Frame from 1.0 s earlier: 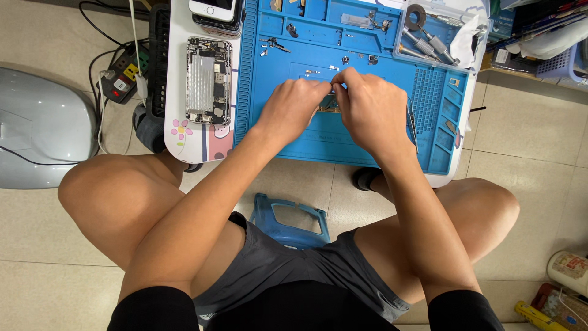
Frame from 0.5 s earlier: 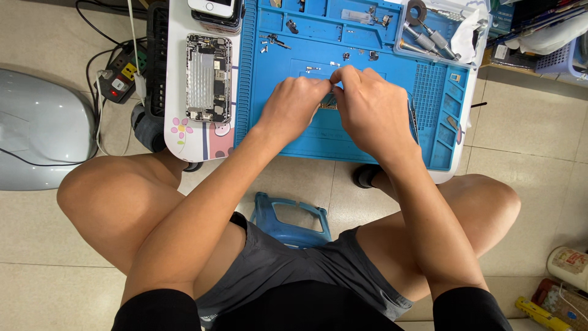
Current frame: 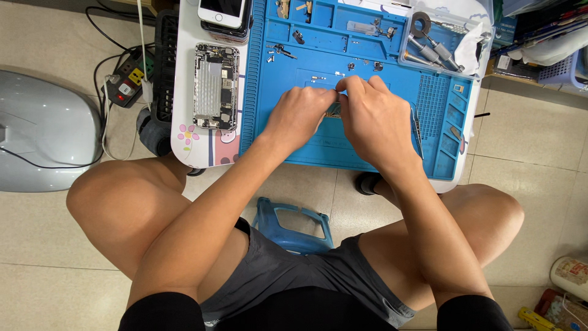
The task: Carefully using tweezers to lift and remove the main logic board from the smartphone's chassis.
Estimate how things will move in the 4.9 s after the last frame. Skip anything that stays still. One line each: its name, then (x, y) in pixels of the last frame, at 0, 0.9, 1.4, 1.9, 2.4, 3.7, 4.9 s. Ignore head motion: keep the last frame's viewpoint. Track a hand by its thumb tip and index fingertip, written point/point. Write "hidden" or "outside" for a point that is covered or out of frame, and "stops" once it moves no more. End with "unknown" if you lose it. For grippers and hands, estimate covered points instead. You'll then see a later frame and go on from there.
gold phone chassis: (334, 108) (343, 111) (347, 107) (347, 106) (347, 107) (348, 112) (355, 111)
blue precision screwdriver: hidden hidden (436, 109) (452, 116) (462, 86) (439, 62) (439, 62)
metal tweezers: (417, 131) (417, 131) (417, 131) (417, 131) (417, 131) (417, 131) (385, 116)
left hand: (316, 103)/(335, 94) (321, 113)/(337, 99) (320, 104)/(341, 91) (325, 107)/(339, 93) (329, 109)/(337, 97) (332, 118)/(329, 112) (336, 119)/(332, 111)
right hand: (345, 94)/(343, 91) (367, 106)/(365, 98) (459, 98)/(449, 92) (475, 112)/(467, 105) (473, 93)/(474, 82) (429, 129)/(445, 109) (373, 117)/(376, 102)

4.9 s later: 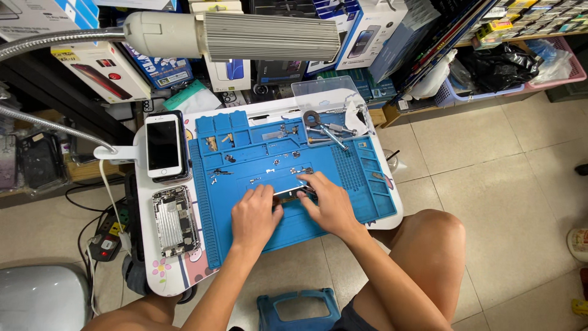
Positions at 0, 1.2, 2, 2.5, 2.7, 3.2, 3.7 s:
gold phone chassis: (287, 194) (289, 191) (281, 177) (272, 174) (271, 177) (274, 180) (276, 179)
metal tweezers: (309, 190) (304, 191) (328, 188) (317, 201) (317, 207) (314, 208) (312, 207)
left hand: (277, 205)/(271, 201) (278, 203)/(278, 177) (275, 200)/(240, 164) (266, 199)/(260, 184) (266, 196)/(264, 186) (260, 196)/(261, 193) (261, 199)/(259, 194)
right hand: (300, 194)/(298, 182) (300, 186)/(295, 183) (312, 183)/(306, 178) (294, 200)/(292, 198) (293, 208)/(290, 204) (291, 214)/(289, 214) (289, 210)/(288, 210)

